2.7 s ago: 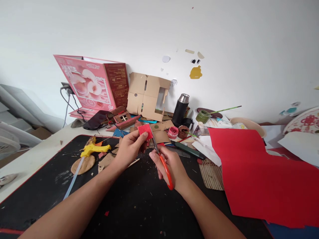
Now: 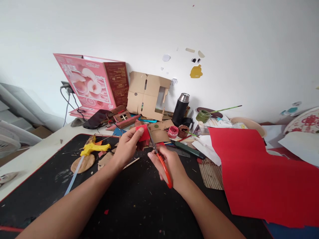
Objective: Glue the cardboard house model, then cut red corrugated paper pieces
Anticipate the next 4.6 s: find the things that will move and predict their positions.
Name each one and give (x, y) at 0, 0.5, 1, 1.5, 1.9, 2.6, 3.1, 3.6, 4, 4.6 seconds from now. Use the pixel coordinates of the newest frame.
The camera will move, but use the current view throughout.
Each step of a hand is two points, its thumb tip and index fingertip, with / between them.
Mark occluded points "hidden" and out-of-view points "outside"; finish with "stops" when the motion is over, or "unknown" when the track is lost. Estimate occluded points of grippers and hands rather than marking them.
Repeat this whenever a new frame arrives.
left hand: (147, 128)/(146, 139) (148, 129)/(145, 138) (148, 129)/(145, 138) (147, 129)/(145, 138) (147, 129)/(145, 137) (148, 129)/(144, 137) (146, 129)/(143, 136) (148, 130)/(145, 137) (150, 131)/(146, 139) (153, 134)/(148, 141)
right hand: (146, 154)/(152, 159) (144, 155)/(151, 160) (145, 155)/(152, 161) (147, 156)/(153, 161) (146, 156)/(152, 160) (141, 161)/(147, 159) (139, 166)/(145, 158) (146, 158)/(146, 158) (147, 155)/(148, 160) (149, 153)/(151, 161)

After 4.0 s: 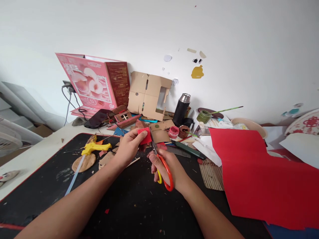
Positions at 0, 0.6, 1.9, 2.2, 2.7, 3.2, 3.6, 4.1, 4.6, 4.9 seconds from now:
scissors with orange and yellow handles: (159, 160) (161, 160) (162, 157) (162, 157) (162, 157) (174, 148) (174, 148) stops
small red corrugated paper piece: (145, 135) (147, 138) (150, 141) (150, 141) (150, 141) (141, 131) (154, 161) (156, 170) stops
left hand: (151, 131)/(147, 139) (154, 134)/(149, 141) (155, 136)/(152, 144) (156, 136)/(152, 144) (156, 135)/(152, 142) (146, 127)/(144, 135) (161, 160)/(152, 163) (154, 147)/(157, 148) (151, 149)/(158, 147) (155, 151)/(159, 151)
right hand: (148, 155)/(149, 159) (149, 152)/(152, 161) (151, 151)/(153, 160) (151, 151)/(154, 161) (151, 150)/(153, 160) (169, 135)/(164, 147) (167, 136)/(164, 147) (168, 137)/(162, 148) (166, 139)/(160, 148) (166, 139)/(160, 148)

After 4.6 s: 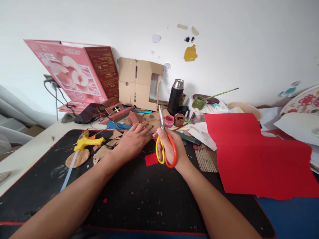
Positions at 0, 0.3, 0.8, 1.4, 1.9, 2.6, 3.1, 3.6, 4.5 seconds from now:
scissors with orange and yellow handles: (164, 137) (164, 136) (165, 136) (165, 137) (165, 137) (160, 141) (152, 145) (151, 145) (152, 149)
small red corrugated paper piece: (152, 159) (152, 159) (152, 159) (153, 162) (144, 133) (138, 120) (131, 115) (128, 114) (134, 119)
left hand: (147, 139)/(153, 137) (150, 141)/(154, 141) (155, 148)/(152, 148) (153, 160)/(152, 157) (148, 128)/(143, 131) (142, 121)/(140, 124) (137, 117)/(135, 119) (134, 115)/(131, 118) (141, 120)/(137, 122)
right hand: (158, 127)/(154, 137) (158, 127)/(153, 137) (158, 127)/(154, 137) (155, 129)/(154, 137) (157, 128)/(153, 137) (151, 133)/(148, 142) (149, 147)/(141, 142) (145, 142)/(141, 144) (142, 143)/(148, 151)

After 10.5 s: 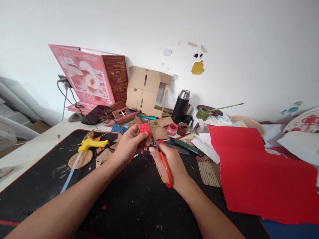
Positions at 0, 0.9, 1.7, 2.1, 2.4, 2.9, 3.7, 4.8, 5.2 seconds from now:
small red corrugated paper piece: (145, 130) (144, 132) (143, 133) (143, 133) (143, 133) (143, 133) (144, 133) (144, 134) (148, 137)
right hand: (150, 148)/(156, 159) (146, 151)/(154, 161) (140, 159)/(147, 156) (142, 155)/(148, 158) (141, 157)/(146, 158) (139, 163)/(146, 156) (143, 160)/(146, 155) (145, 152)/(148, 157) (149, 147)/(149, 154)

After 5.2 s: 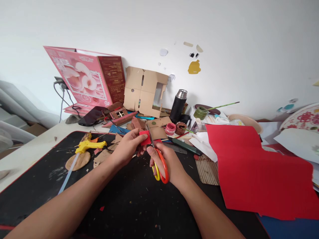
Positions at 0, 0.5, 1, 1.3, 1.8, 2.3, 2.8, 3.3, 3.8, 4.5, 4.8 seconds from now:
scissors with orange and yellow handles: (157, 153) (157, 153) (157, 153) (157, 153) (160, 151) (172, 144) (164, 147) (159, 150) (158, 150) (155, 156) (155, 155)
small red corrugated paper piece: (145, 137) (147, 139) (147, 139) (147, 140) (143, 136) (140, 130) (138, 125) (136, 124) (135, 123) (138, 127) (140, 128)
left hand: (151, 135)/(146, 137) (153, 135)/(147, 140) (153, 136)/(148, 140) (153, 137)/(148, 141) (150, 133)/(145, 136) (145, 126)/(141, 134) (144, 124)/(140, 132) (141, 123)/(136, 130) (141, 123)/(137, 129) (143, 125)/(141, 132) (145, 128)/(143, 132)
right hand: (146, 147)/(147, 154) (145, 148)/(148, 154) (145, 147)/(150, 156) (145, 147)/(150, 157) (151, 142)/(152, 152) (175, 128)/(158, 139) (180, 133)/(146, 144) (175, 142)/(145, 144) (176, 141)/(142, 146) (146, 149)/(143, 153) (144, 151)/(144, 154)

